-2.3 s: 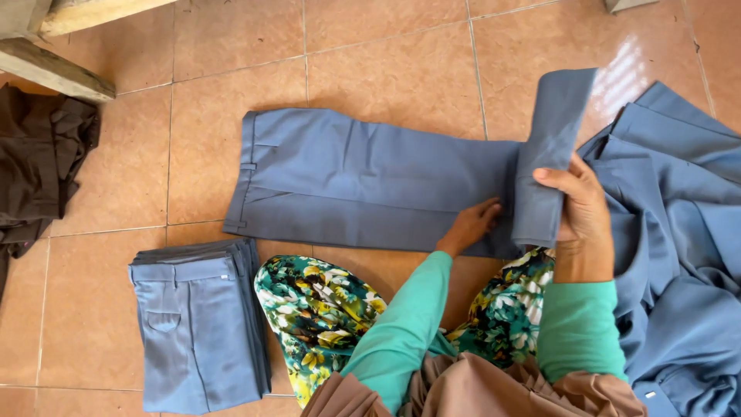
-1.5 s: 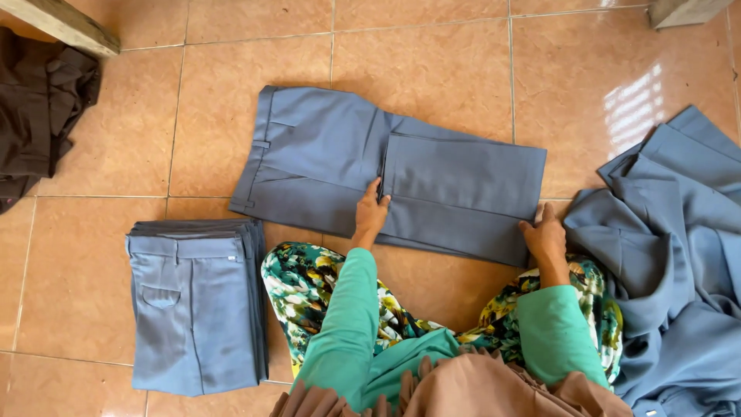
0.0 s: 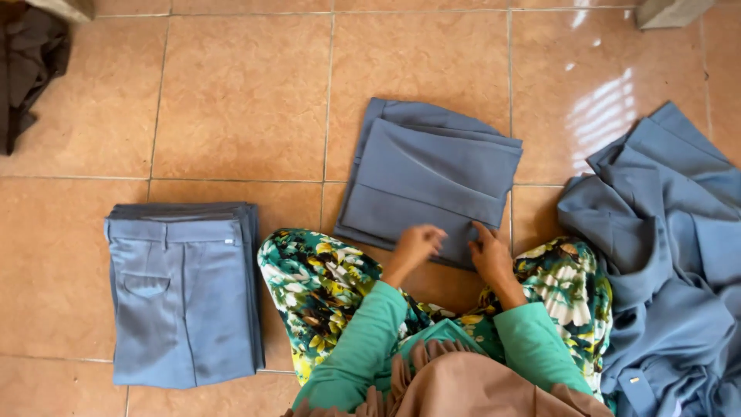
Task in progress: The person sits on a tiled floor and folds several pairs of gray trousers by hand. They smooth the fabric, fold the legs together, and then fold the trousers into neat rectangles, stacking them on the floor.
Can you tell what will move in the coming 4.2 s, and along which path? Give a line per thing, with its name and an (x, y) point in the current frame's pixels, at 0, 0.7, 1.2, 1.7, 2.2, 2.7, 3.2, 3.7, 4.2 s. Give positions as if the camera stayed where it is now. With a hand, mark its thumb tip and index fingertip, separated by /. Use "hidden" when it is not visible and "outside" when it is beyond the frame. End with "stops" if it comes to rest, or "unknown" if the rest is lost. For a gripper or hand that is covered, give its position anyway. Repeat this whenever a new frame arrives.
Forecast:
gray-blue trousers: (428, 183) (427, 184) (428, 179) (460, 168) (449, 163) (441, 166) (445, 172) (396, 191) (435, 158)
left hand: (440, 236)/(443, 234) (516, 163)/(522, 153) (511, 157)/(506, 150) (516, 91)/(507, 91) (387, 144)/(377, 131) (368, 185)/(351, 180) (399, 197)/(363, 198) (385, 171)/(363, 155) (442, 221)/(434, 247)
right hand: (471, 242)/(474, 223) (482, 238)/(497, 227) (478, 236)/(487, 234) (503, 221)/(512, 217) (489, 212)/(504, 189) (474, 215)/(487, 192) (454, 243)/(476, 198) (452, 245)/(440, 228) (461, 222)/(465, 213)

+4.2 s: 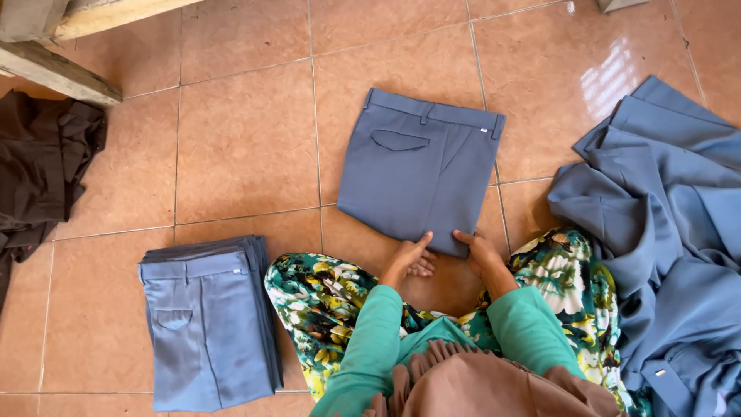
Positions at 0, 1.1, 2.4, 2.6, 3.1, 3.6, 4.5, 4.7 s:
gray-blue trousers: (419, 171) (424, 177) (408, 212) (375, 205) (187, 328) (216, 322) (202, 318) (202, 318)
left hand: (432, 230)/(433, 257) (309, 173)/(285, 174) (373, 258)/(374, 250) (312, 258)/(310, 247) (181, 408)/(168, 405) (218, 388)/(206, 392) (214, 290)/(189, 281) (217, 288)/(192, 280)
right hand: (453, 229)/(458, 220) (462, 236)/(473, 223) (467, 166)/(479, 168) (411, 134)/(420, 132) (221, 259)/(237, 243) (240, 272)/(255, 256) (231, 284)/(203, 267) (234, 284)/(206, 266)

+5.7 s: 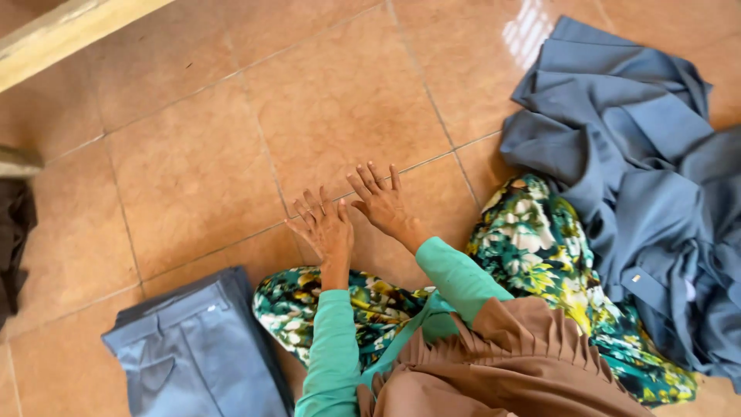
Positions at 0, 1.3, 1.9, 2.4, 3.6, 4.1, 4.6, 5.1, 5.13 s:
gray-blue trousers: hidden outside outside (699, 207) (680, 75) (553, 86) (459, 114) (388, 143) (388, 142)
left hand: (342, 202)/(321, 188) (737, 184)/(691, 157) (536, 100)/(536, 76) (575, 100)/(560, 80) outside (363, 144)/(372, 138) (283, 190)/(290, 187) (292, 235)/(277, 235) (305, 225)/(298, 234)
right hand: (351, 204)/(347, 176) (689, 204)/(698, 204) (718, 97)/(715, 89) (676, 76)/(660, 91) outside (498, 139)/(496, 142) (420, 185)/(414, 179) (374, 195)/(375, 199) (372, 194)/(372, 198)

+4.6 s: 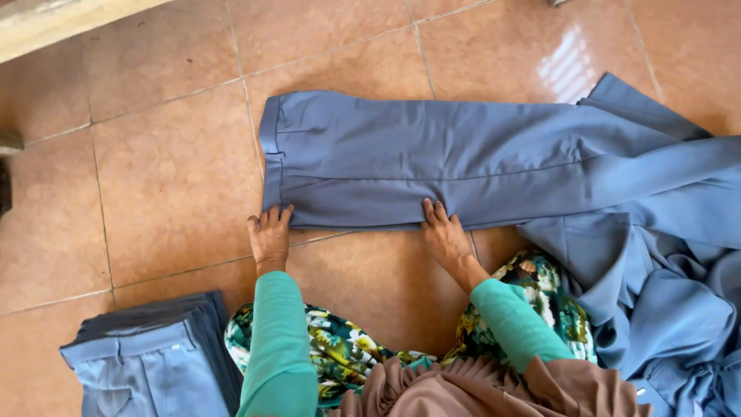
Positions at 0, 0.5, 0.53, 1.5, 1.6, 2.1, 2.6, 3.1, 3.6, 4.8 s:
gray-blue trousers: (486, 162) (403, 182) (403, 181) (329, 211) (326, 214) (326, 208) (326, 212) (332, 209) (338, 210) (354, 221)
left hand: (282, 213)/(290, 210) (285, 263)/(269, 260) (300, 257)/(291, 263) (252, 266)/(228, 283) (294, 264)/(281, 260) (300, 254)/(305, 259) (296, 259)/(297, 261) (293, 258)/(296, 258) (305, 266)/(279, 270) (441, 233)/(444, 221)
right hand: (430, 230)/(425, 220) (379, 233)/(379, 237) (377, 233)/(377, 236) (371, 260)/(368, 250) (392, 229)/(391, 223) (437, 144)/(446, 146) (484, 211)/(500, 203) (496, 220)/(503, 207) (493, 213)/(504, 197) (454, 189)/(459, 156)

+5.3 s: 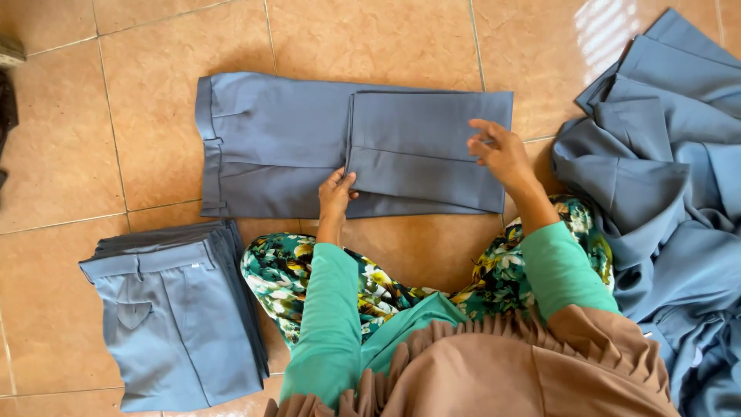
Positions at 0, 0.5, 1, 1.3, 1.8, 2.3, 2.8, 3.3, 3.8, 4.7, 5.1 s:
gray-blue trousers: (353, 148) (350, 148) (412, 154) (382, 156) (373, 162) (381, 160) (324, 225) (385, 133) (405, 149) stops
left hand: (352, 174)/(349, 168) (351, 194)/(348, 179) (438, 209)/(436, 181) (363, 165)/(381, 162) (318, 194)/(304, 189) (340, 202)/(315, 201) (289, 219)/(274, 209) (399, 166)/(386, 156) (396, 195)/(391, 181) (400, 170)/(402, 155) (336, 166)/(312, 153)
right hand: (469, 142)/(472, 123) (483, 168)/(510, 144) (503, 136)/(507, 88) (380, 149)/(388, 101) (431, 209)/(430, 176) (426, 238)/(433, 182) (408, 246)/(402, 236) (435, 200)/(440, 187) (483, 190)/(497, 172) (426, 168)/(431, 140) (463, 146)/(477, 122)

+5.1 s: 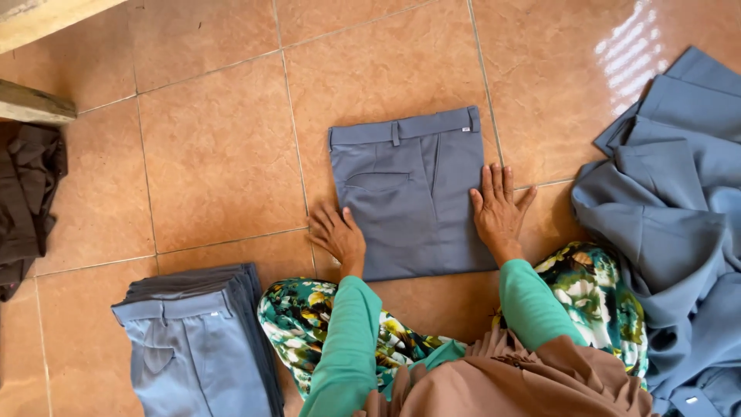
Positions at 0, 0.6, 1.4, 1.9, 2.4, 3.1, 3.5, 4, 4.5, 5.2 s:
gray-blue trousers: (412, 195) (412, 195) (405, 233) (309, 260) (185, 387) (196, 380) stops
left hand: (347, 211)/(324, 200) (420, 233)/(405, 211) (411, 289)/(400, 284) (264, 333)/(263, 311) outside outside (212, 353)/(180, 349) (244, 318)/(211, 309) (335, 279)/(318, 260) (630, 291)/(645, 255)
right hand: (472, 191)/(485, 167) (472, 212)/(489, 180) (451, 207)/(469, 199) (329, 172)/(342, 156) (202, 332)/(216, 298) (215, 302)/(197, 285) (218, 343)/(181, 335) (261, 304)/(227, 289) (350, 267)/(338, 241) (618, 295)/(660, 268)

